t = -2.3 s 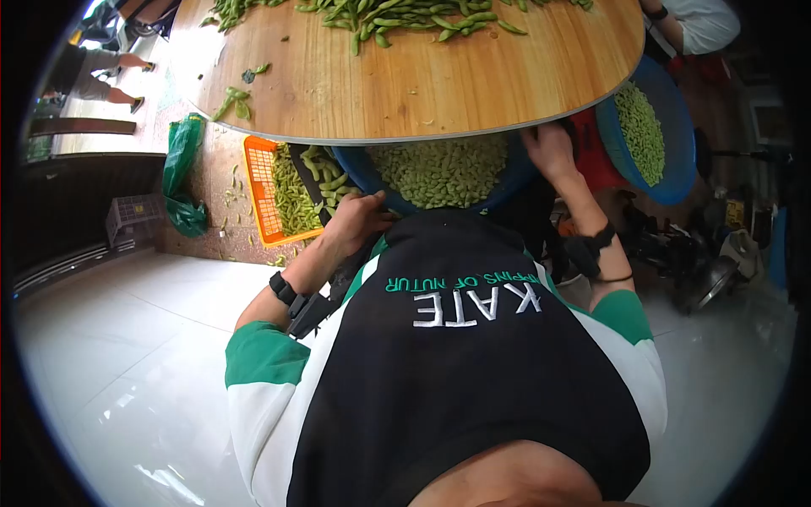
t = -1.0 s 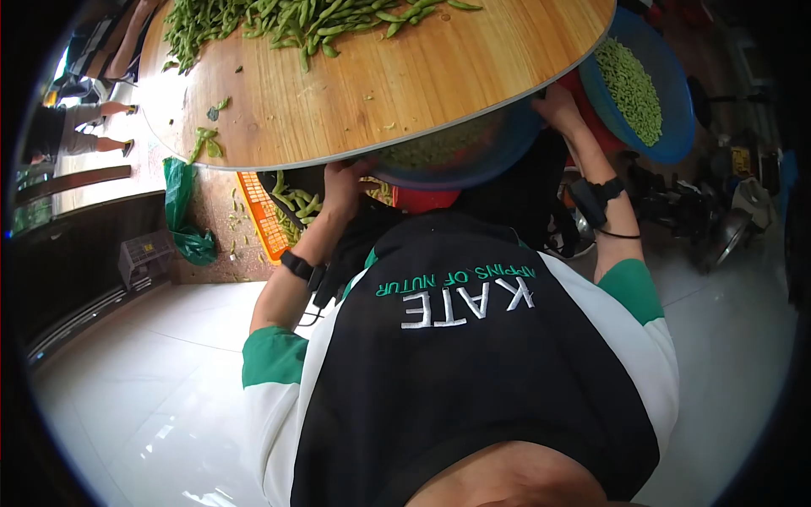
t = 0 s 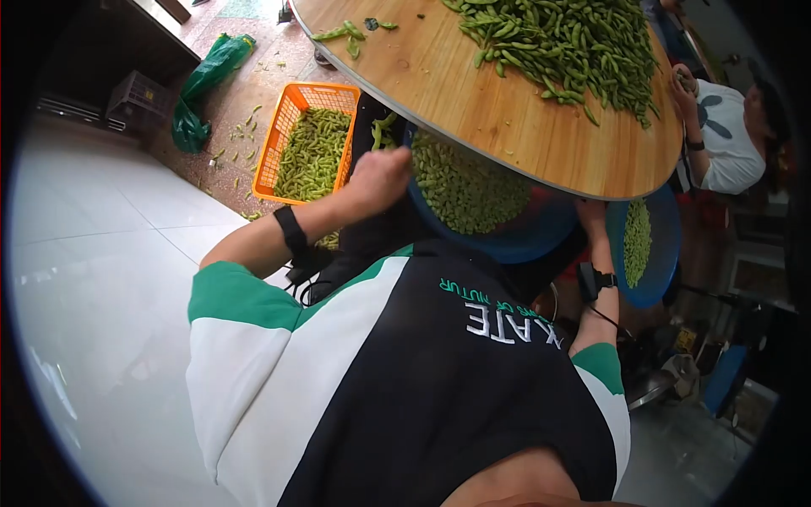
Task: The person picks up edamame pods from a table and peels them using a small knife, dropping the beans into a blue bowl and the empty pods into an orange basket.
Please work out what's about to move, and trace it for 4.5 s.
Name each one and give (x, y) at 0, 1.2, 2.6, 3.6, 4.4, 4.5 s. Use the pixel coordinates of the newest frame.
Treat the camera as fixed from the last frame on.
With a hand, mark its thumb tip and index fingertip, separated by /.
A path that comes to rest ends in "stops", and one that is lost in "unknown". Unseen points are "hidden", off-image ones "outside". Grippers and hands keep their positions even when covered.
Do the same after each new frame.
blue plastic bowl of shelled beans: (492, 200) (505, 200) (521, 196) (595, 191) stops
green edamame pod: hidden hidden (538, 109) (543, 151) (554, 161) (551, 159)
left hand: (406, 173)/(407, 160) (424, 174)/(425, 158) (538, 121)/(540, 113) (532, 159)/(533, 150) (539, 157)/(544, 153) (536, 167)/(537, 160)
right hand: (576, 192)/(586, 176) (562, 218)/(562, 221) (560, 246)/(559, 247) (560, 178)/(542, 155) (567, 183)/(551, 163) (565, 180)/(551, 161)

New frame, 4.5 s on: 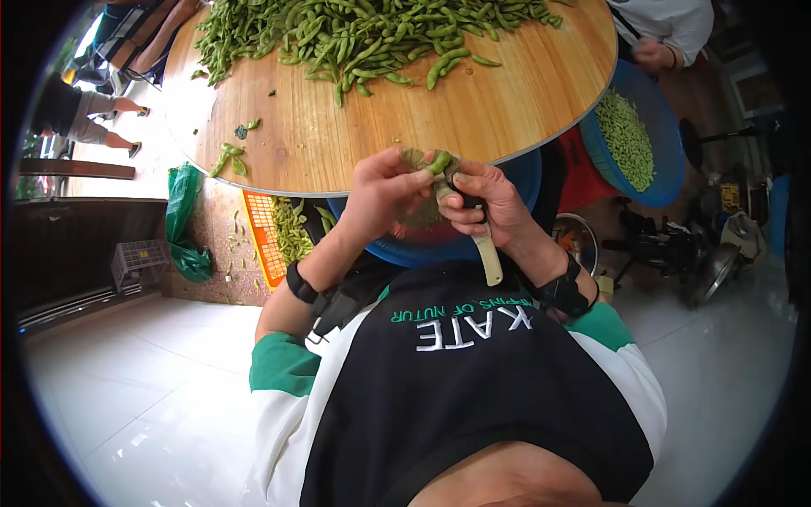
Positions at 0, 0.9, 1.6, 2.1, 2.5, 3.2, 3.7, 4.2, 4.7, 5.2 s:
small knife with cream handle: (484, 248) hidden hidden hidden hidden hidden (501, 240) (493, 239) (476, 244) (475, 246)
green edamame pod: (438, 164) (440, 183) (440, 207) (442, 204) (445, 212) (428, 198) hidden hidden hidden hidden
green edamame pod: hidden hidden hidden hidden hidden (337, 97) (337, 97) (326, 90) (424, 160) (426, 170)
left hand: (428, 182)/(428, 172) (432, 196)/(426, 208) (436, 218)/(431, 225) (442, 209)/(447, 209) (437, 220)/(445, 222) (438, 208)/(439, 197) (296, 218)/(305, 209) (331, 98)/(323, 94) (414, 167)/(417, 166) (416, 174)/(418, 169)
right hand: (464, 177)/(436, 169) (448, 194)/(452, 165) (452, 215)/(451, 200) (455, 216)/(453, 202) (460, 217)/(462, 205) (457, 207)/(459, 194) (487, 179)/(474, 173) (475, 180)/(458, 167) (445, 188)/(423, 164) (443, 195)/(423, 167)

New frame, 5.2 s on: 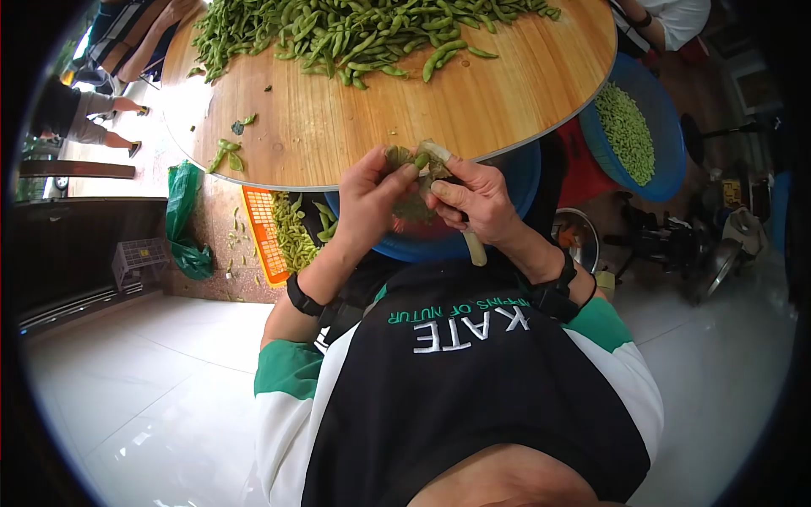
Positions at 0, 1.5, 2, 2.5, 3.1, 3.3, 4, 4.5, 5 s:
small knife with cream handle: (471, 238) hidden (499, 218) (479, 236) (475, 247) (479, 252) (493, 245) hidden hidden
green edamame pod: (436, 57) (436, 57) (444, 75) (436, 137) (434, 153) (434, 153) (448, 173) (448, 194) (293, 208)
left hand: (411, 166)/(413, 161) (372, 188)/(366, 171) (425, 86)/(421, 85) (422, 151)/(424, 147) (413, 158)/(423, 156) (425, 166)/(419, 154) (435, 187)/(428, 194) (432, 206)/(436, 195) (307, 230)/(308, 222)
right hand: (439, 186)/(418, 159) (453, 205)/(446, 197) (485, 148)/(465, 128) (461, 162)/(434, 148) (463, 168)/(435, 153) (462, 168)/(437, 151) (454, 186)/(458, 157) (461, 197)/(460, 181) (453, 205)/(453, 193)

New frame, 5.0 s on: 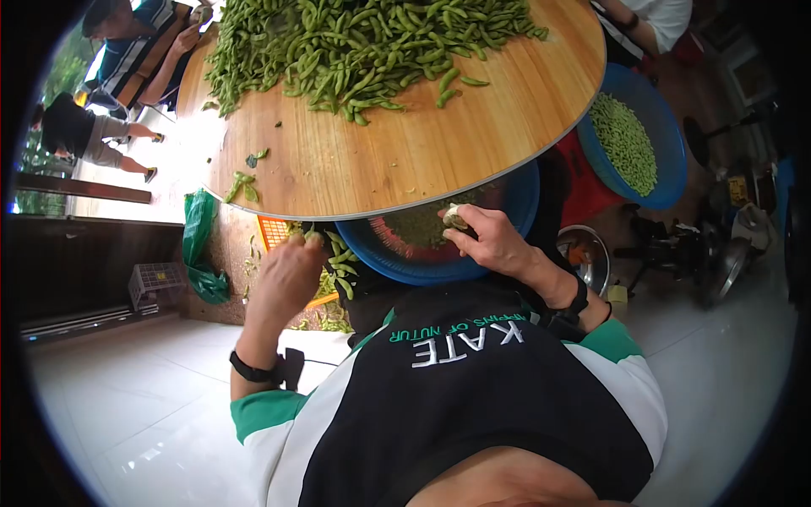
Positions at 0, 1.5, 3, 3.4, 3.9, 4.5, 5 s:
left hand: (317, 256)/(318, 249) (417, 189)/(425, 190) (431, 207)/(435, 199) (434, 204)/(438, 207) (369, 220)/(366, 215) (368, 265)/(374, 265) (390, 267)/(390, 266)
right hand: (451, 230)/(451, 218) (452, 212)/(436, 185) (455, 225)/(439, 194) (455, 225)/(442, 198) (483, 170)/(488, 150) (475, 233)/(471, 218) (456, 239)/(458, 228)

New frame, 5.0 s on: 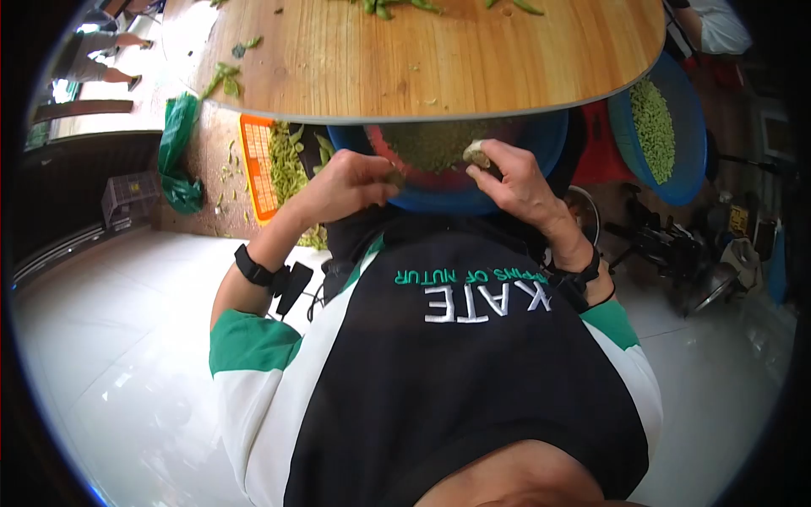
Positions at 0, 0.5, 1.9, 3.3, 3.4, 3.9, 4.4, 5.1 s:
small knife with cream handle: hidden (511, 210) (508, 204) hidden hidden hidden (540, 188) (527, 185)
green edamame pod: hidden outside (481, 87) (469, 140) (463, 149) (417, 136) hidden hidden
green edamame pod: (527, 6) (527, 6) (527, 6) (527, 6) (527, 6) (527, 6) (527, 6) outside
left hand: (388, 189)/(387, 187) (506, 4)/outside (450, 91)/(469, 89) (457, 163)/(450, 158) (441, 164)/(440, 158) (394, 135)/(410, 131) (508, 43)/(510, 33) (476, 10)/outside
right hand: (473, 171)/(478, 158) (479, 157)/(462, 134) (508, 114)/(476, 86) (474, 152)/(480, 128) (471, 154)/(478, 133) (469, 145)/(475, 124) (535, 121)/(523, 100) (536, 105)/(515, 83)

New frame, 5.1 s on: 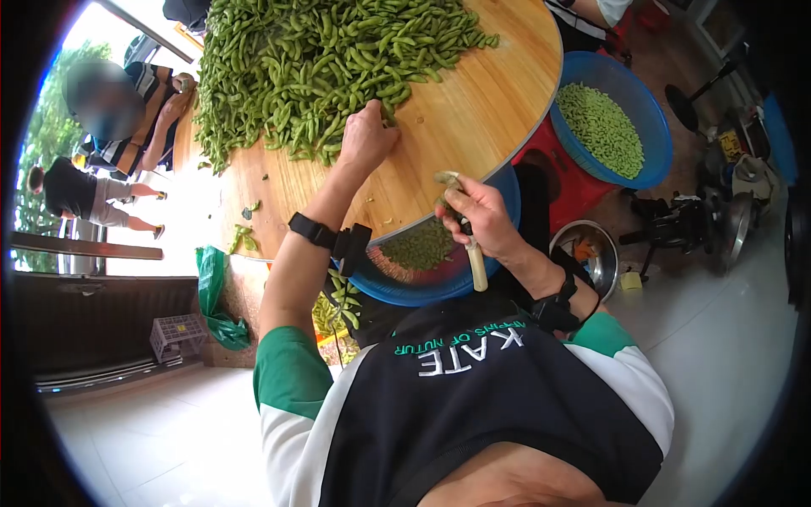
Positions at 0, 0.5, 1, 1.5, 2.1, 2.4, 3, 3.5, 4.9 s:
small knife with cream handle: (473, 253) (478, 244) (457, 263) (452, 273) (448, 283) hidden hidden hidden (458, 278)
green edamame pod: (390, 117) (434, 150) (414, 185) (403, 198) (407, 212) (421, 230) (312, 282) hidden hidden
green edamame pod: hidden hidden hidden hidden hidden hidden hidden (343, 131) (409, 210)
small bunch of edamame pods: hidden hidden hidden hidden hidden hidden (327, 142) (356, 135) (363, 159)
left hand: (395, 131)/(381, 118) (423, 158)/(423, 156) (409, 198)/(410, 197) (391, 207)/(395, 204) (403, 227)/(395, 226) (414, 250)/(408, 244) (321, 306)/(319, 287) (348, 132)/(345, 133) (394, 219)/(401, 213)
right hand: (451, 192)/(435, 181) (463, 174)/(450, 161) (432, 201)/(411, 182) (424, 211)/(401, 203) (418, 232)/(406, 211) (425, 237)/(421, 218) (434, 255)/(436, 240) (430, 254)/(428, 240) (427, 222)/(405, 215)

